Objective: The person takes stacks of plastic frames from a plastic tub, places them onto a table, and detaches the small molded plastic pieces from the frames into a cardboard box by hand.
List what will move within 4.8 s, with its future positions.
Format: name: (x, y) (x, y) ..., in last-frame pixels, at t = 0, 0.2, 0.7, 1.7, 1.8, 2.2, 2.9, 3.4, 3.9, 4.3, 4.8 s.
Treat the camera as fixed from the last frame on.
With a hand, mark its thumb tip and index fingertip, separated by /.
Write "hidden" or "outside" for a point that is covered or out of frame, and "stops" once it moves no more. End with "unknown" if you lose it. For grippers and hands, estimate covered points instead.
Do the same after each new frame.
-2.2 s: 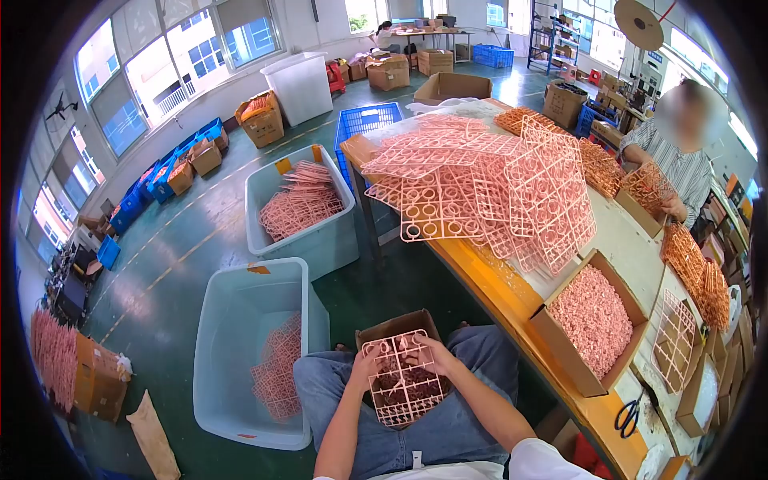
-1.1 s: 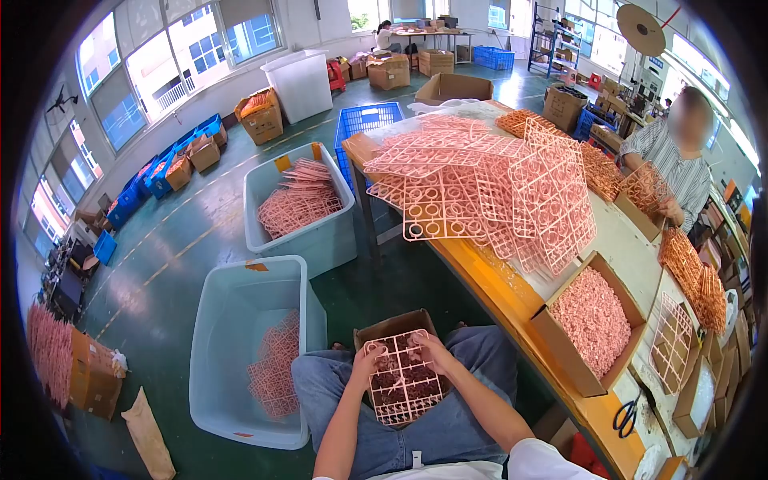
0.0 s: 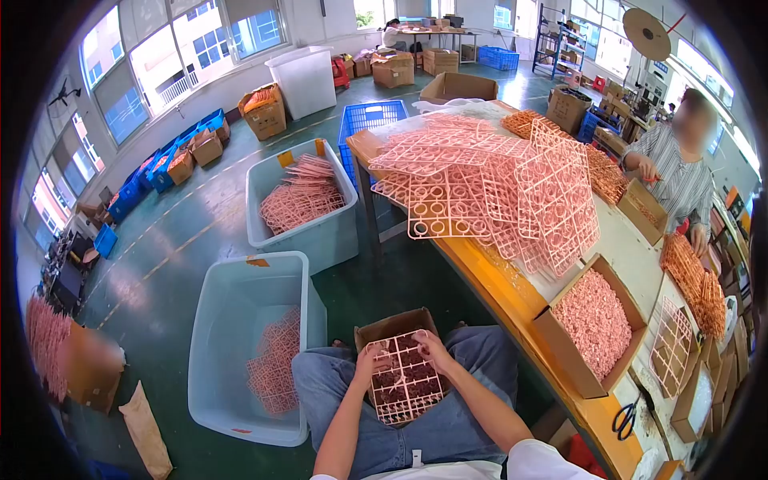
pink plastic frame: (404, 377) (405, 377) (395, 362) (668, 348) stops
pink plastic frame: (559, 193) (559, 193) (559, 193) (559, 193) (559, 193) (559, 193) (577, 198) (587, 245) (392, 333) (394, 339) (394, 339)
left hand: (379, 346)/(381, 346) (375, 345)/(380, 346) (346, 340)/(367, 341) (394, 390)/(392, 382) (394, 390)/(392, 382) (396, 387)/(394, 381) (399, 371)/(400, 368) (386, 348)/(396, 348) (370, 346)/(370, 334) (386, 353)/(378, 345) (389, 353)/(377, 343)
right hand: (418, 337)/(413, 336) (418, 335)/(415, 333) (418, 353)/(414, 350) (692, 347)/(705, 336) (685, 339)/(698, 326) (595, 242)/(607, 219) (591, 220)/(601, 229) (587, 280)/(591, 291) (407, 344)/(410, 341) (412, 350)/(416, 344) (410, 347)/(406, 346)

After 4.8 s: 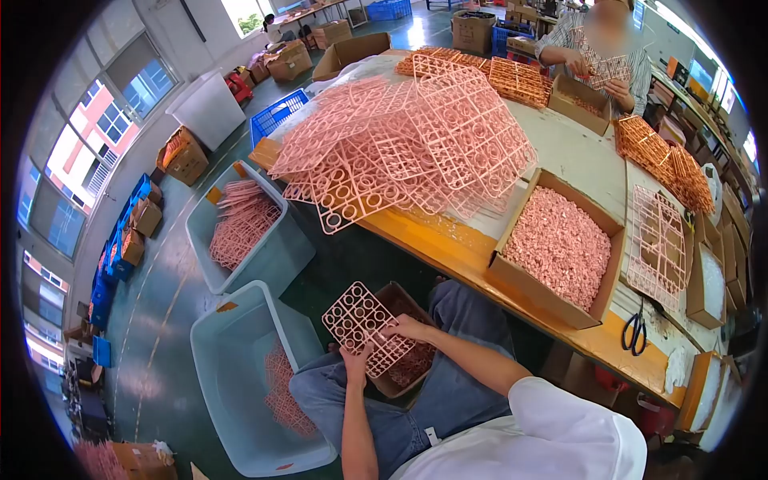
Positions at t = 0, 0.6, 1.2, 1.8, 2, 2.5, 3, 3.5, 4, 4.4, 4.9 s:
pink plastic frame: (368, 329) (373, 331) (370, 327) (374, 325) (374, 327) (376, 329) (373, 338) (369, 346) (372, 346) (376, 344) (369, 356)
left hand: (368, 344)/(354, 340) (370, 347)/(360, 342) (353, 343)/(354, 340) (371, 345)/(354, 334) (367, 348)/(350, 336) (369, 354)/(354, 343) (366, 365)/(364, 362) (354, 367)/(360, 367) (356, 364)/(362, 362) (360, 363)/(360, 359) (349, 363)/(348, 366)
right hand: (383, 332)/(380, 332) (390, 339)/(383, 335) (382, 327)/(379, 328) (384, 328)/(383, 328) (387, 329)/(386, 329) (387, 328)/(388, 330) (377, 337)/(377, 337) (378, 348)/(376, 345) (368, 336)/(366, 338) (376, 327)/(378, 326) (367, 347)/(365, 337)

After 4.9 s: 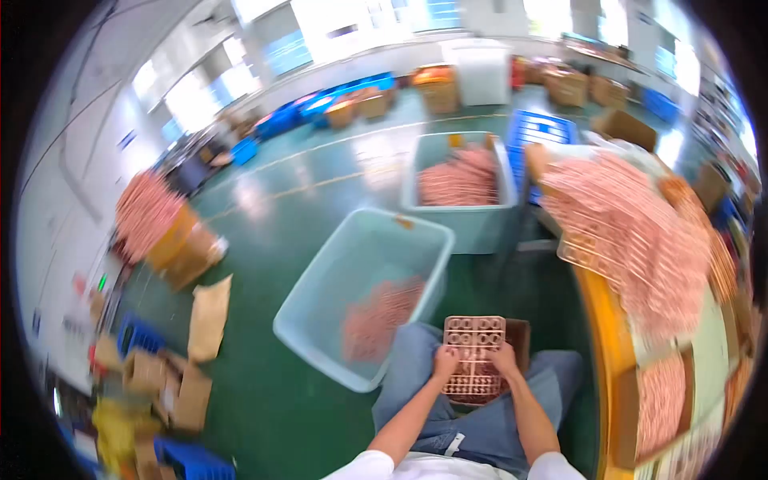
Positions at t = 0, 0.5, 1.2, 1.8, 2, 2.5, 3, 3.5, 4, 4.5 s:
pink plastic frame: (473, 356) (488, 359) (484, 358) (488, 357) (486, 360) (490, 357) (490, 359) (490, 358) (490, 365) (483, 369)
left hand: (461, 348)/(457, 349) (479, 352)/(478, 348) (471, 355)/(470, 349) (473, 351)/(472, 342) (476, 354)/(474, 345) (472, 345)/(477, 338) (482, 354)/(478, 343) (471, 339)/(478, 338) (476, 343)/(480, 343) (477, 345)/(472, 345)
right hand: (485, 350)/(490, 343) (501, 357)/(501, 351) (497, 354)/(499, 347) (503, 351)/(504, 345) (500, 356)/(501, 349) (503, 350)/(504, 347) (502, 356)/(505, 351) (504, 352)/(505, 349) (509, 345)/(504, 347) (501, 347)/(498, 347)

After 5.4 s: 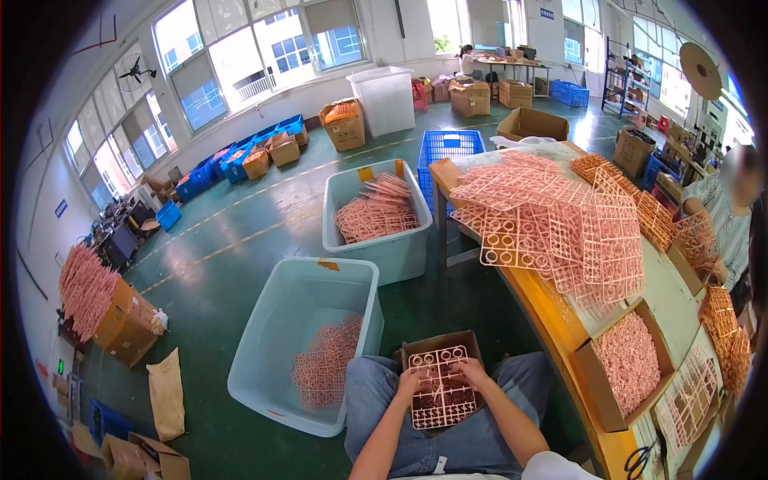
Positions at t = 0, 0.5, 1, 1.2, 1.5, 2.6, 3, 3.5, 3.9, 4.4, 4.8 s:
pink plastic frame: (692, 400) (692, 400) (692, 400) (692, 400) (692, 400) (692, 400) (692, 400) (697, 395) (699, 384) (692, 384) (692, 384)
pink plastic frame: (442, 388) (442, 386) (440, 388) (442, 387) (442, 390) (444, 394) (452, 391) (537, 329) (690, 350) (700, 359) (687, 332)
pink plastic frame: hidden hidden hidden hidden hidden hidden hidden (686, 398) (684, 377) (679, 353) (679, 353)
left hand: (423, 371)/(425, 369) (423, 366)/(424, 362) (422, 363)/(421, 359) (421, 359)/(424, 356) (427, 359)/(426, 358) (423, 368)/(424, 367) (432, 367)/(441, 357) (498, 287)/(524, 275) (683, 290)/(691, 299) (699, 324)/(692, 314) (692, 338)/(681, 314)
right hand: (454, 367)/(450, 364) (455, 364)/(451, 363) (455, 363)/(452, 356) (455, 355)/(454, 356) (451, 352)/(456, 351) (460, 367)/(473, 355) (609, 431)/(620, 412) (688, 422)/(701, 408) (696, 404)/(707, 386) unknown

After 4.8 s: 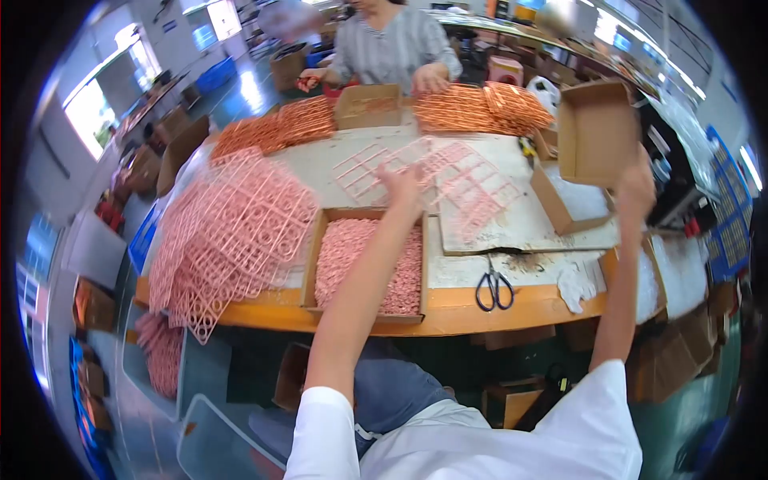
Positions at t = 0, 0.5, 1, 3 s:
pink plastic frame: (402, 170) (356, 190) stops
shallow empty cardboard tray: (598, 132) (689, 239) (623, 178) (681, 341)
left hand: (415, 167)/(383, 163) (365, 176)/(330, 150) (234, 205)/(202, 192) (215, 222)/(202, 206)
right hand: (633, 161)/(639, 149) (626, 240)/(635, 216) (627, 288)/(619, 270) (649, 303)/(633, 289)

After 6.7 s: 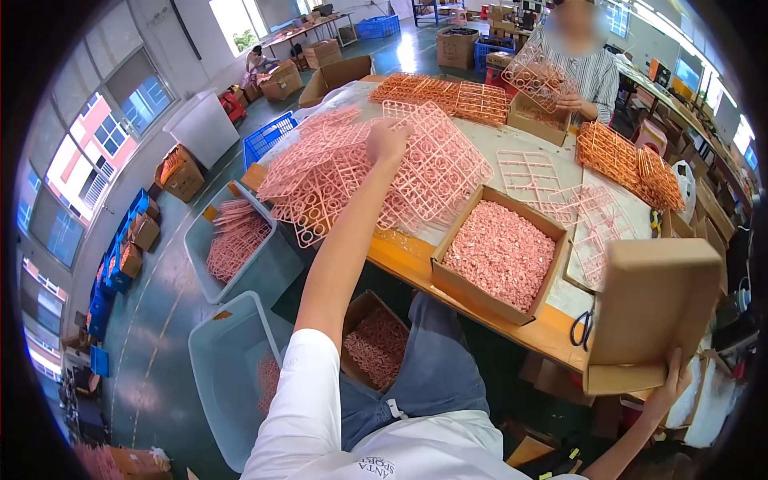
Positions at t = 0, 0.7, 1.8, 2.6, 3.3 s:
shallow empty cardboard tray: (652, 316) (716, 314) (701, 397) (680, 347) (630, 258)
pink plastic frame: (434, 156) (432, 159) (439, 146) (406, 121) (307, 315)
left hand: (413, 129)/(398, 125) (407, 128)/(394, 132) (415, 123)/(412, 120) (331, 138)/(341, 131) (255, 327)/(260, 318)
right hand: (680, 357)/(672, 356) (657, 348)/(649, 339) (669, 372)/(664, 366) (639, 351)/(635, 338) (653, 302)/(656, 296)

